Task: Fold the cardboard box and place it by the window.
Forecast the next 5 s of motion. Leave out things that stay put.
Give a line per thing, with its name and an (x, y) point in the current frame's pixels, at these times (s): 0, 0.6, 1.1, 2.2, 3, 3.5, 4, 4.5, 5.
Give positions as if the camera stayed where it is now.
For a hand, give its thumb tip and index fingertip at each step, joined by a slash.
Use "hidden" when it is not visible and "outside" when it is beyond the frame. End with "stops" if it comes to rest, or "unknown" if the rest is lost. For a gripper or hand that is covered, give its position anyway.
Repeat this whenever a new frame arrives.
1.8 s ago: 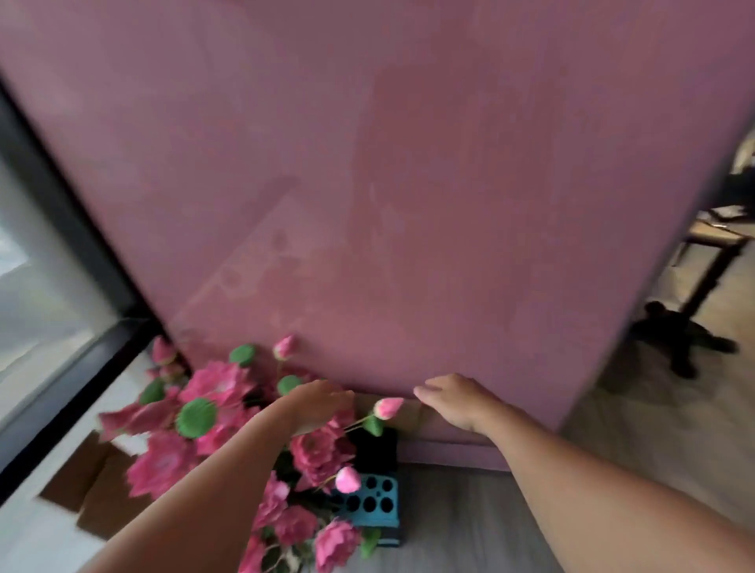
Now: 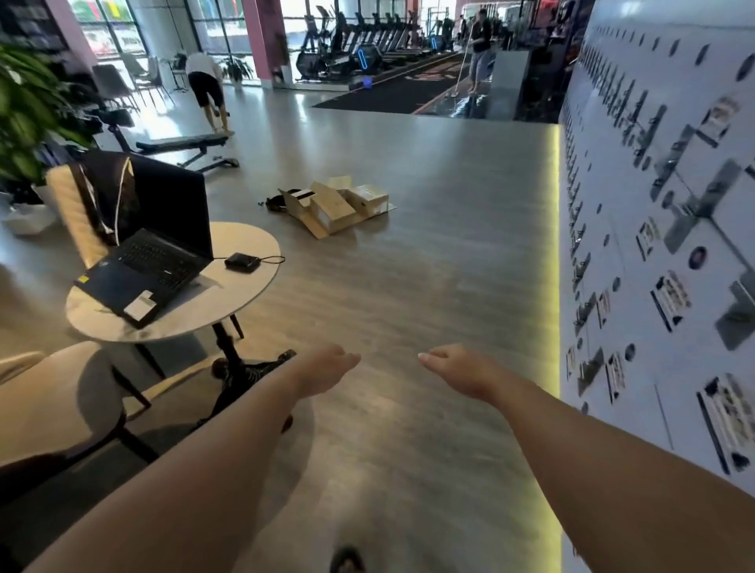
left hand: (354, 340)/(344, 353) (373, 210)/(367, 224) (394, 155)/(387, 165) (410, 118)/(404, 127) (392, 107)/(388, 114) (382, 107)/(380, 115) (366, 119)/(364, 127) (370, 152)/(374, 156) (375, 191)/(379, 191)
right hand: (418, 348)/(424, 359) (409, 215)/(413, 228) (421, 159)/(423, 169) (430, 117)/(431, 125) (405, 102)/(406, 109) (389, 103)/(390, 110) (369, 115)/(367, 122) (366, 147)/(364, 153) (366, 181)/(362, 184)

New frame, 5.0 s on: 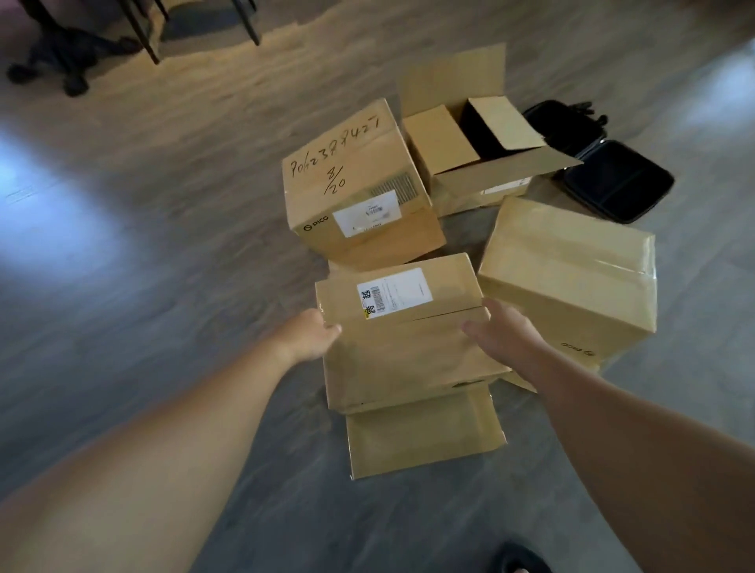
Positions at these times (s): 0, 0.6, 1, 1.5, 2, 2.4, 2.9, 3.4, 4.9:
PICO cardboard box with shipping label and UN 3481 mark: (407, 340) (375, 345) (302, 337) (231, 337) (179, 296) (198, 272) (237, 314) (242, 329) (242, 331)
left hand: (339, 325)/(319, 339) (291, 343)/(288, 345) (206, 338)/(177, 333) (69, 317)/(66, 347) (35, 343)/(34, 356) (145, 392)/(133, 373) (134, 411)/(150, 410) (81, 377)/(152, 397) (214, 388)/(208, 359)
right hand: (465, 321)/(472, 311) (418, 316)/(435, 310) (343, 315)/(358, 282) (254, 287)/(276, 257) (234, 259)/(238, 263) (290, 321)/(284, 306) (321, 335)/(322, 336) (320, 322)/(320, 332) (297, 363)/(270, 334)

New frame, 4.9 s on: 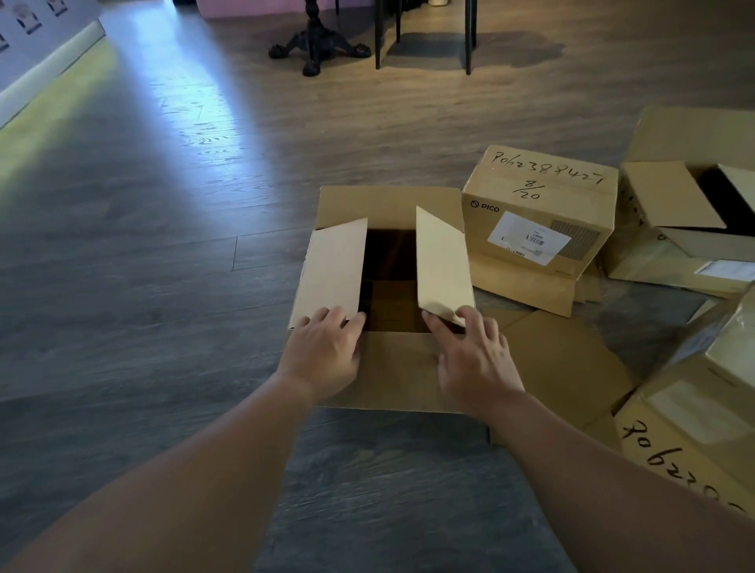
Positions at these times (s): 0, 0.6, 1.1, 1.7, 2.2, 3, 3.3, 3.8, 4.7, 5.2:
PICO cardboard box with shipping label and UN 3481 mark: (387, 301) (395, 299) (388, 305) (344, 303) (313, 300) stops
stack of flat cardboard sheets: (560, 372) (560, 372) (560, 372) (560, 372) (560, 372) (633, 373) (612, 379) (598, 386) (615, 379) (690, 343)
left hand: (359, 338)/(362, 307) (332, 332)/(318, 295) (337, 340)/(314, 336) (311, 338)/(303, 317) (478, 360)/(478, 364) (492, 394)/(482, 372) (488, 406)/(477, 400) (484, 401)/(482, 399) (499, 386)/(505, 379) (545, 346)/(549, 347)
right hand: (447, 355)/(432, 311) (481, 327)/(490, 335) (457, 333)/(462, 324) (412, 348)/(425, 311) (533, 358)/(546, 344) (578, 425)/(579, 418) (574, 433)/(579, 417) (566, 427)/(569, 401) (584, 414)/(596, 397) (649, 369)/(672, 352)

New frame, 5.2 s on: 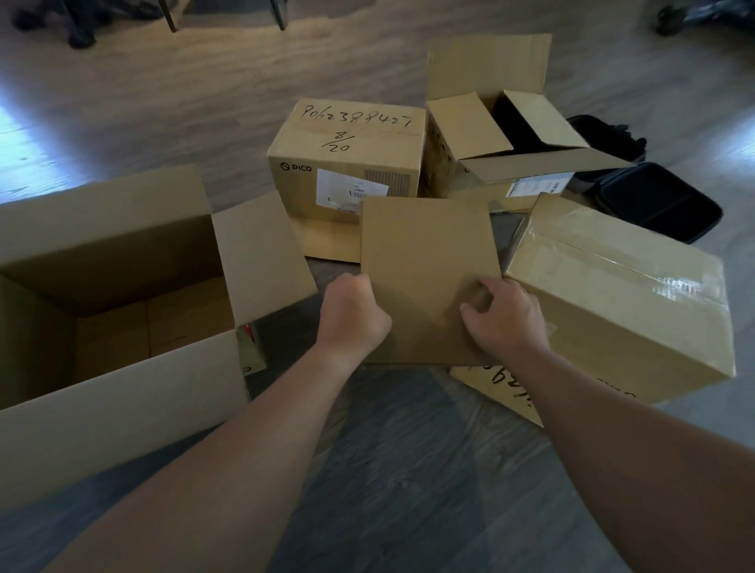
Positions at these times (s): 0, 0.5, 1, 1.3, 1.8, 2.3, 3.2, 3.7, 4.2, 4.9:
PICO cardboard box with shipping label and UN 3481 mark: (124, 331) (124, 331) (124, 331) (124, 331) (124, 331) (124, 331) (169, 316) (181, 316) (170, 307) (169, 302)
stack of flat cardboard sheets: (428, 281) (276, 288) (156, 339) (161, 333) (165, 334) (103, 353) (2, 357) stops
left hand: (364, 310)/(368, 310) (242, 305)/(237, 306) (152, 349)/(141, 356) (150, 301)/(139, 293) (160, 304)/(141, 287) (124, 340)/(82, 322) (34, 378)/(15, 373) outside outside outside/(31, 359)
right hand: (463, 302)/(482, 278) (339, 282)/(350, 263) (253, 323)/(264, 286) (262, 333)/(285, 318) (274, 354)/(308, 325) (255, 319)/(263, 335) (198, 330)/(221, 335) (251, 309)/(275, 291) (260, 286)/(293, 269) (251, 331)/(214, 302)

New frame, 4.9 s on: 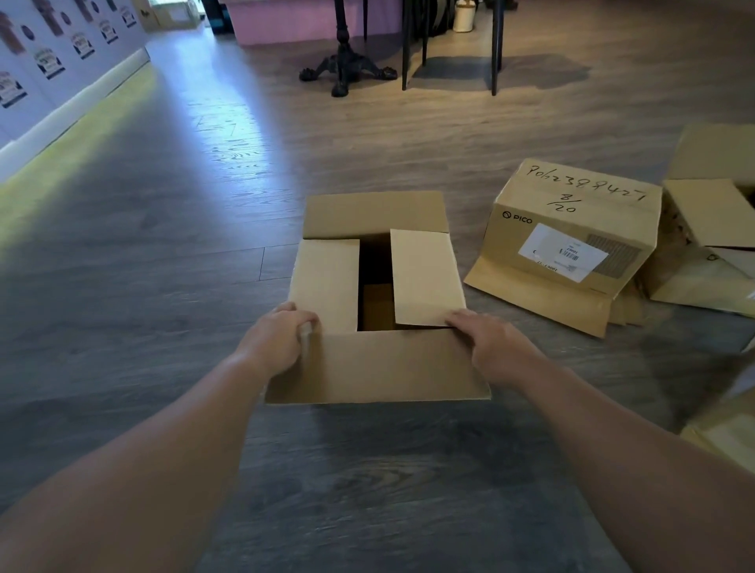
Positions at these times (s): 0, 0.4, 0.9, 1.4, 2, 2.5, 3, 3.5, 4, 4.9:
PICO cardboard box with shipping label and UN 3481 mark: (377, 301) (375, 297) (374, 297) (379, 306) (440, 347) (457, 355) (462, 358) (465, 359) (457, 340) hidden
left hand: (291, 330)/(314, 316) (265, 336)/(298, 325) (280, 337)/(288, 331) (307, 319)/(295, 323) (353, 360)/(344, 337) (380, 351)/(359, 343) (391, 340)/(373, 338) (405, 336)/(406, 287) (394, 319)/(382, 283) unknown
right hand: (473, 350)/(445, 315) (477, 358)/(452, 318) (461, 311)/(453, 319) (462, 328)/(461, 305) (539, 336)/(536, 353) (543, 332)/(557, 298) (552, 323)/(563, 296) (530, 354)/(548, 328) (505, 330)/(528, 300) unknown

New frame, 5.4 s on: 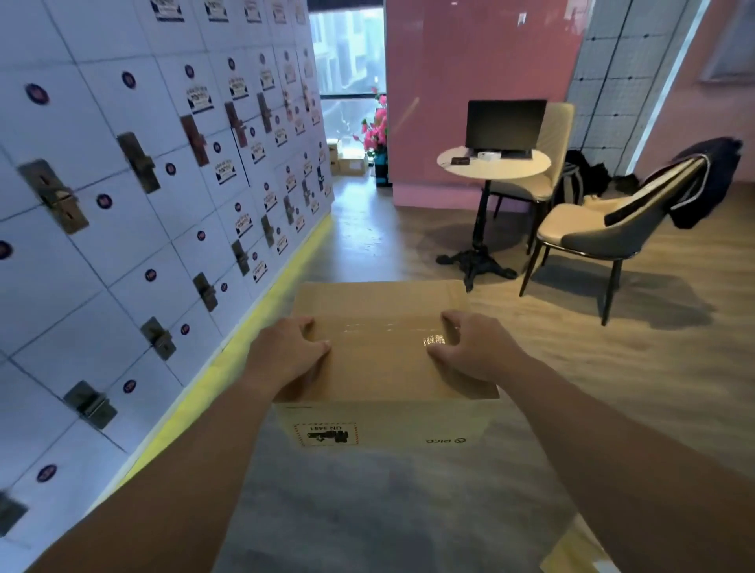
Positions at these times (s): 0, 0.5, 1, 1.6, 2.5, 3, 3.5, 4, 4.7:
PICO cardboard box with shipping label and UN 3481 mark: (383, 360) (357, 248) (353, 192) (352, 154) (358, 121) (354, 115) (354, 107) (346, 103) (343, 104)
left hand: (331, 334)/(313, 308) (319, 232)/(308, 226) (326, 176)/(321, 174) (333, 141)/(328, 142) (343, 114)/(341, 115) (341, 108)/(339, 109) (343, 102)/(342, 103) (335, 98)/(333, 98) (332, 102)/(334, 101)
right hand: (426, 340)/(440, 312) (381, 231)/(393, 218) (371, 178)/(383, 171) (364, 141)/(372, 138) (367, 114)/(373, 114) (361, 108)/(366, 108) (361, 101)/(366, 102) (353, 98)/(357, 98) (351, 103)/(354, 103)

